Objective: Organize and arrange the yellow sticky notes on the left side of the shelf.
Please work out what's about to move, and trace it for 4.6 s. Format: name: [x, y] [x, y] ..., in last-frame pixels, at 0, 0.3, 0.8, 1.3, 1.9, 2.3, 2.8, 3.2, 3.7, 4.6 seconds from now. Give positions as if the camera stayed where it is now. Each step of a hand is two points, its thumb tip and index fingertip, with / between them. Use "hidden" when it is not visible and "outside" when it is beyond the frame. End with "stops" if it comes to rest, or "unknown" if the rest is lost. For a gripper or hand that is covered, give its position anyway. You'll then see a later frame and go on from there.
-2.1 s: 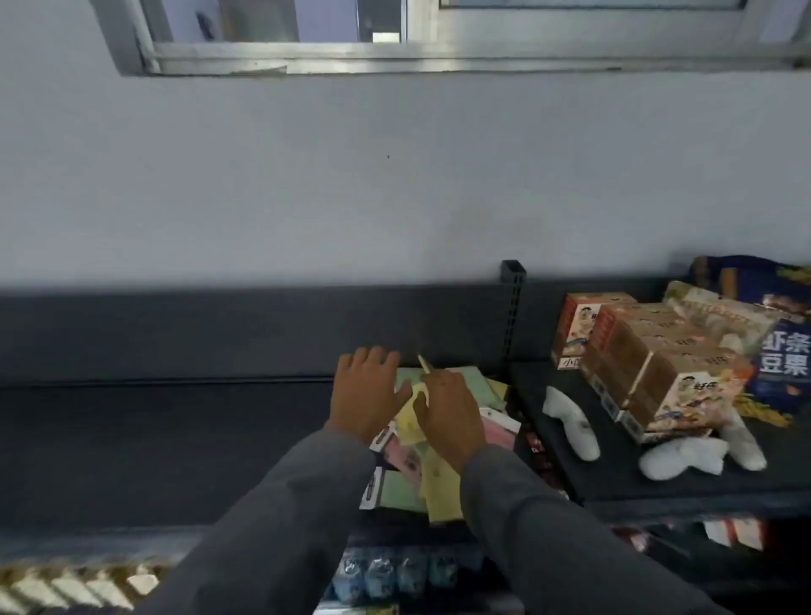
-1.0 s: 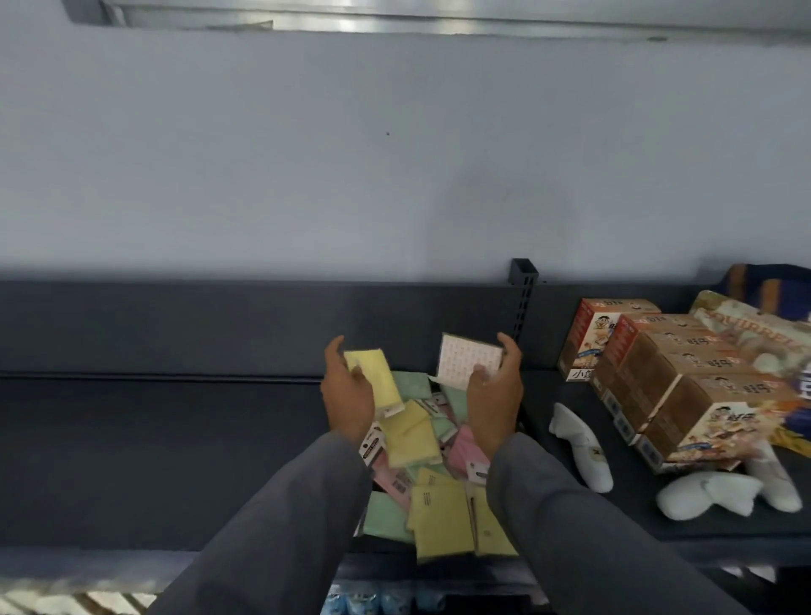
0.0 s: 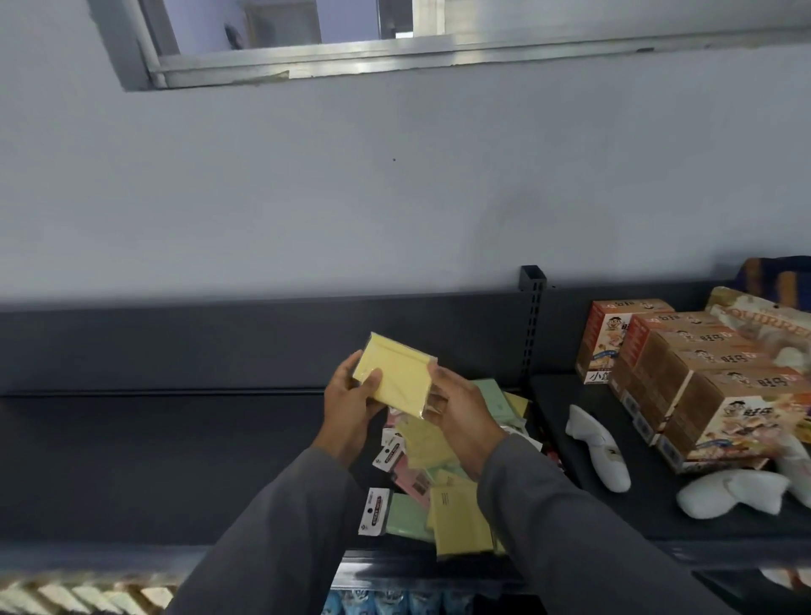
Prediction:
stack of wide yellow sticky note packs: [397, 374] [389, 396] [386, 397] [376, 409] [204, 455] outside outside outside outside outside
left hand: [380, 377]/[369, 357] [382, 386]/[377, 378] [383, 392]/[363, 359] [366, 401]/[353, 381] [197, 457]/[149, 422] outside outside outside outside [15, 384]/[35, 372]
right hand: [428, 367]/[417, 368] [414, 390]/[414, 376] [406, 379]/[419, 392] [404, 378]/[390, 365] [216, 432]/[238, 411] outside outside outside outside/[15, 373] [36, 393]/[59, 375]

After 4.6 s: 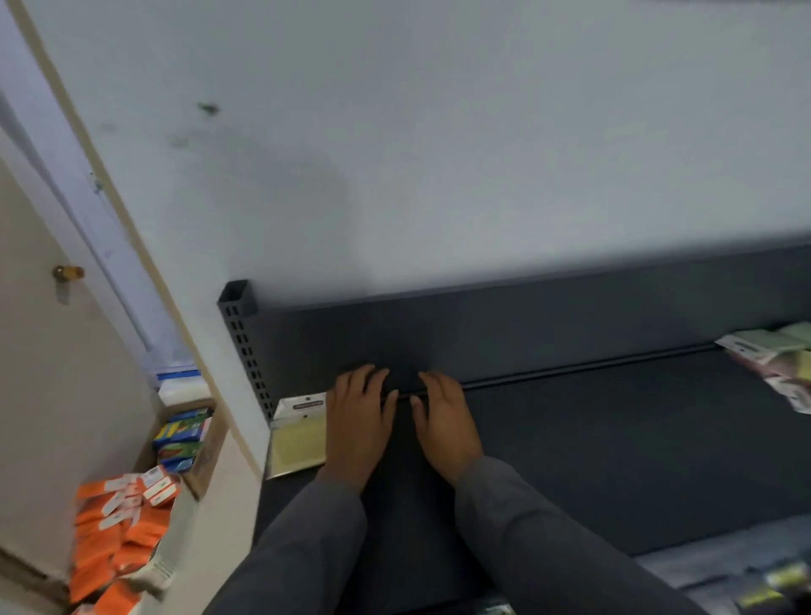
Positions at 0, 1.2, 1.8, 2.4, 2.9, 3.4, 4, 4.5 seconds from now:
narrow yellow sticky note pack: hidden outside outside outside [649, 501] [466, 519] [274, 538] [269, 585]
wide yellow sticky note pack: hidden outside outside [784, 358] [518, 437] [326, 476] [306, 436] [312, 432]
left hand: [391, 392]/[382, 377] outside outside [795, 354]/[792, 328] [606, 443]/[603, 441] [350, 496]/[330, 498] [271, 528]/[265, 491] [283, 564]/[266, 548]
right hand: [415, 400]/[422, 376] outside outside outside [615, 467]/[591, 450] [380, 480]/[378, 456] [321, 411]/[308, 412] [320, 414]/[311, 405]

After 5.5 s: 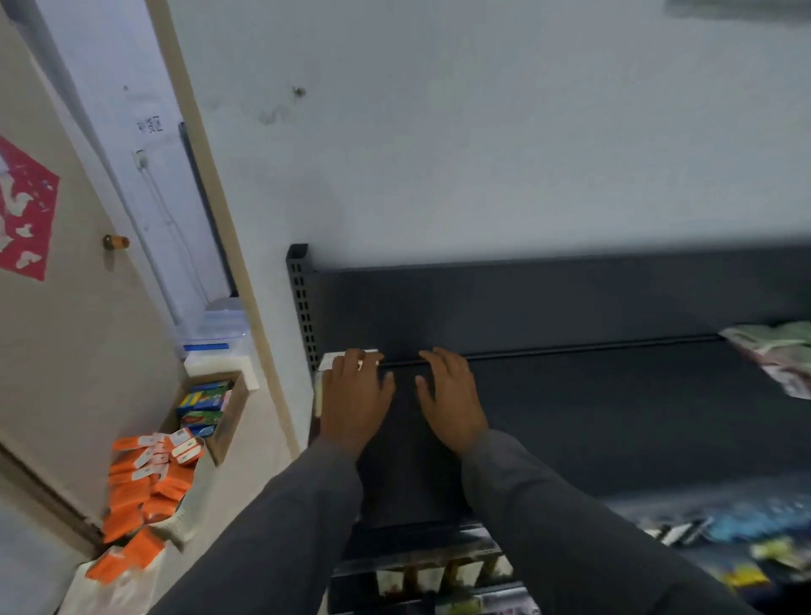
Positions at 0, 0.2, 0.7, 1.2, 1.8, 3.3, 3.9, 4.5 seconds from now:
square yellow sticky note packs: outside outside outside outside outside [536, 422] [370, 408] [341, 432]
left hand: [387, 375]/[377, 360] [519, 367]/[507, 354] outside outside outside [528, 441]/[513, 399] [375, 418]/[348, 386] [333, 431]/[313, 418]
right hand: [421, 378]/[426, 354] [549, 373]/[553, 350] outside outside outside [546, 395]/[520, 415] [394, 380]/[385, 393] [357, 421]/[359, 394]

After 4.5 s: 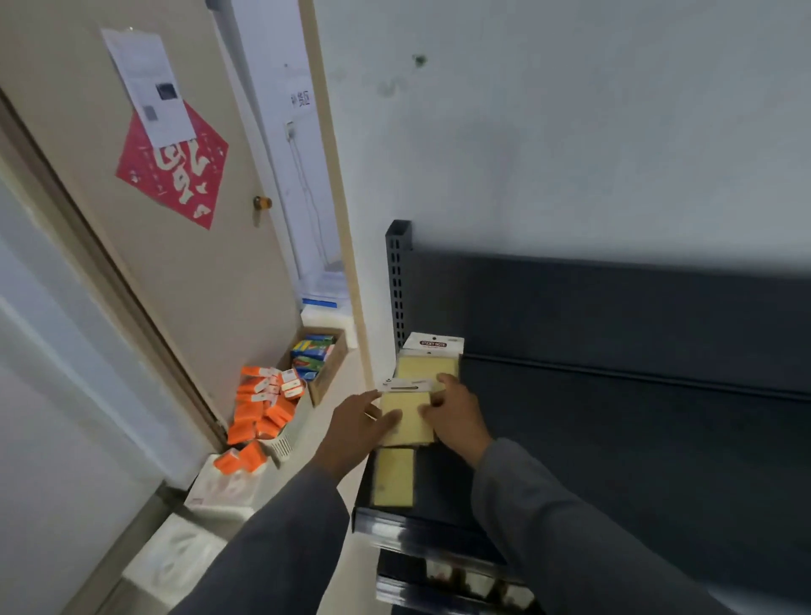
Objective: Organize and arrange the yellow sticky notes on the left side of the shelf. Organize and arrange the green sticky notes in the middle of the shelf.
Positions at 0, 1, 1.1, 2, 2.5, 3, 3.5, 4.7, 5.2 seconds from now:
left hand: [401, 410]/[385, 393] [385, 397]/[398, 388] [399, 397]/[399, 381] outside outside outside outside outside outside
right hand: [425, 407]/[432, 380] [405, 420]/[447, 405] [409, 419]/[447, 405] outside outside outside outside outside outside

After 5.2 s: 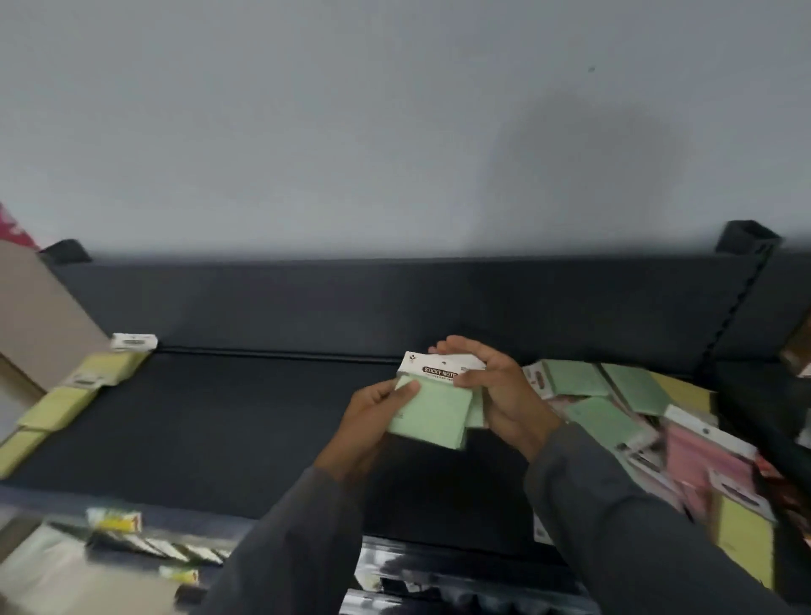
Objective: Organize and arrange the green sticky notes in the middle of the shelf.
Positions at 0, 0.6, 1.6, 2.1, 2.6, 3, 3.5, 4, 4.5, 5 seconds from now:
stack of green sticky note packs: [435, 403] [176, 392] [190, 363] [181, 360] stops
small green sticky note pack: [574, 378] [574, 378] [574, 378] [574, 378] [574, 378] [578, 376] [566, 372] [532, 373] [487, 394] [335, 428]
wide green sticky note pack: [637, 388] [637, 388] [637, 388] [637, 388] [637, 388] [637, 388] [615, 376] [624, 341] [507, 359] [360, 377]
left hand: [418, 389]/[426, 388] [140, 381]/[142, 364] [163, 373]/[162, 359] [232, 353]/[236, 333] [513, 427]/[515, 406] [574, 380]/[561, 368] [579, 384]/[573, 350] [527, 343]/[542, 338] [488, 351]/[495, 338] [336, 402]/[327, 384]
right hand: [452, 386]/[444, 347] [163, 387]/[176, 367] [189, 361]/[207, 336] [239, 364]/[249, 349] [531, 443]/[545, 422] [644, 421]/[660, 401] [597, 389]/[628, 369] [632, 338]/[636, 334] [514, 366]/[533, 324] [367, 363]/[374, 360]

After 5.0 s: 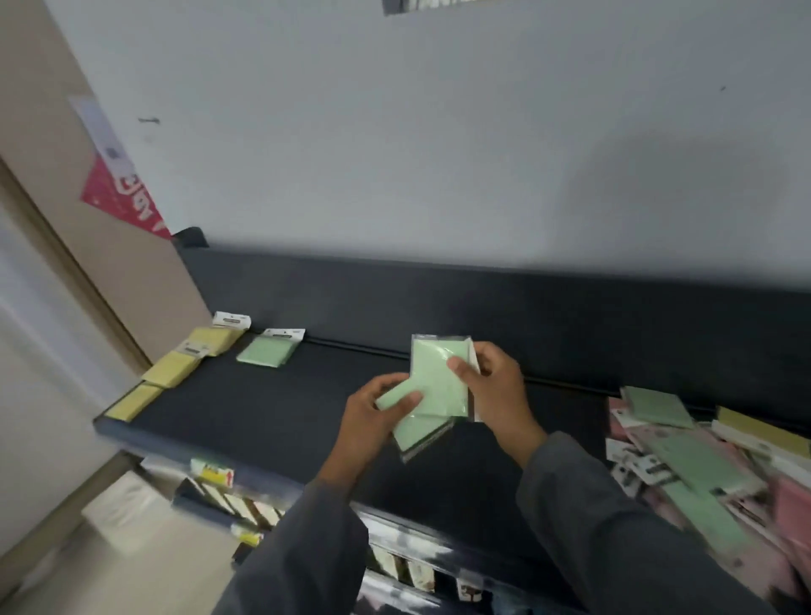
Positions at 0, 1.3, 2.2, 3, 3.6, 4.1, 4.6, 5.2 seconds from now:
small green sticky note pack: [411, 422] [228, 378] [227, 385] [234, 383] [234, 372] [221, 376] hidden hidden
wide green sticky note pack: [442, 377] [262, 345] [257, 344] [259, 342] [259, 342] [259, 342] hidden hidden
left hand: [419, 396]/[410, 379] [214, 379]/[217, 354] [228, 374]/[225, 363] [237, 386]/[237, 366] [238, 376]/[239, 346] [329, 375]/[339, 353] [571, 443]/[573, 415] [691, 452]/[666, 436]
right hand: [451, 363]/[458, 361] [269, 324]/[264, 326] [260, 347]/[268, 351] [248, 365]/[266, 343] [247, 363]/[279, 348] [335, 379]/[366, 356] [624, 479]/[668, 458] [680, 475]/[710, 450]

